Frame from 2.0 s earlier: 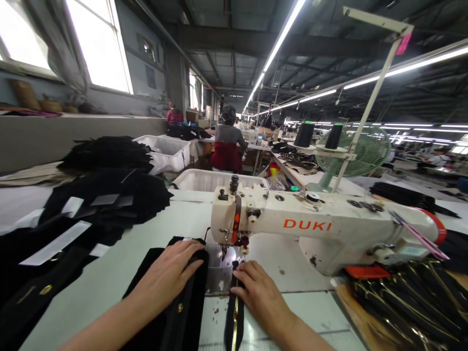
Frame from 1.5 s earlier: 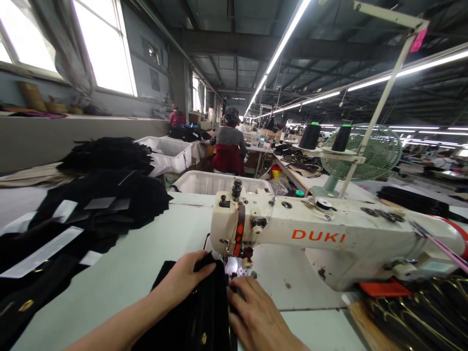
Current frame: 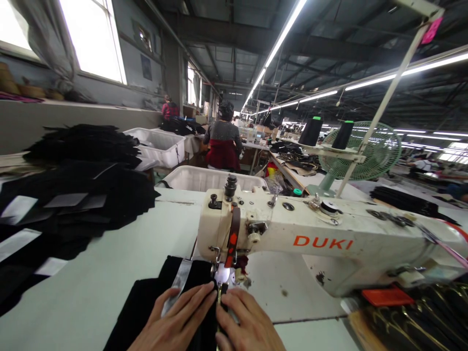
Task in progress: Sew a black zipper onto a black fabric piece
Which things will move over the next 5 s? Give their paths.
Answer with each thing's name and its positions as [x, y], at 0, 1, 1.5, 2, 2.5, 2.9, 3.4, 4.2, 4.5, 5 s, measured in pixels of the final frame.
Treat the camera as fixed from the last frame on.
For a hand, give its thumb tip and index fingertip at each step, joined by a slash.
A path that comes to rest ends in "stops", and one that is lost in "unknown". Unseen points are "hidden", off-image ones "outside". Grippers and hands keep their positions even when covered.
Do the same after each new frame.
black zipper with gold teeth: [219, 334] [219, 337] [217, 327] [217, 325] [218, 327] [217, 327] [216, 328] outside outside outside
black fabric piece with white label: [165, 318] [162, 322] [166, 314] [163, 316] [163, 315] [162, 316] [161, 319] [155, 350] outside outside
left hand: [198, 338]/[219, 297] [196, 350]/[217, 300] [192, 332]/[216, 282] [194, 330]/[217, 284] [196, 319]/[217, 283] [194, 322]/[218, 286] [195, 318]/[217, 283] [215, 267]/[210, 273] [203, 288]/[201, 297] outside
right hand: [212, 325]/[215, 308] [214, 317]/[215, 291] [212, 298]/[215, 277] [213, 297]/[215, 277] [214, 295]/[216, 274] [214, 300]/[216, 276] [226, 298]/[216, 278] [235, 302]/[227, 308] [234, 293]/[223, 294] outside

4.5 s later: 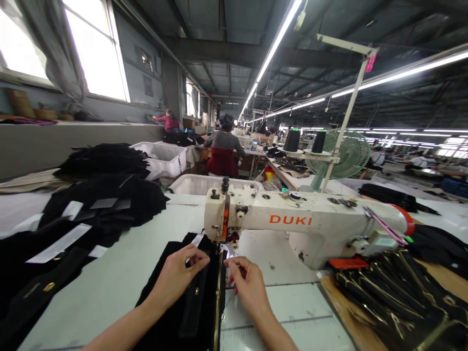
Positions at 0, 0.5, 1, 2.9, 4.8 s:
black zipper with gold teeth: [218, 299] [218, 311] [223, 303] [224, 303] [219, 296]
black fabric piece with white label: [178, 292] [169, 308] [166, 293] [169, 298] hidden
left hand: [209, 257]/[207, 265] outside/[206, 326] [180, 303]/[188, 300] [167, 348]/[203, 322] unknown
right hand: [231, 261]/[223, 266] [239, 341]/[220, 315] [232, 314]/[223, 317] [214, 333]/[215, 323] [235, 284]/[216, 273]

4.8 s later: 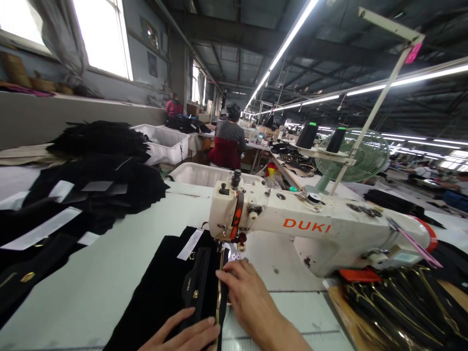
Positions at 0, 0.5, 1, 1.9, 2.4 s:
black zipper with gold teeth: [219, 300] [220, 281] [219, 280] [220, 296] [219, 300]
black fabric piece with white label: hidden hidden [177, 268] [187, 273] [196, 276]
right hand: [237, 287]/[217, 274] [234, 274]/[215, 258] [232, 274]/[231, 268] [232, 250]/[232, 247] [234, 256]/[233, 251]

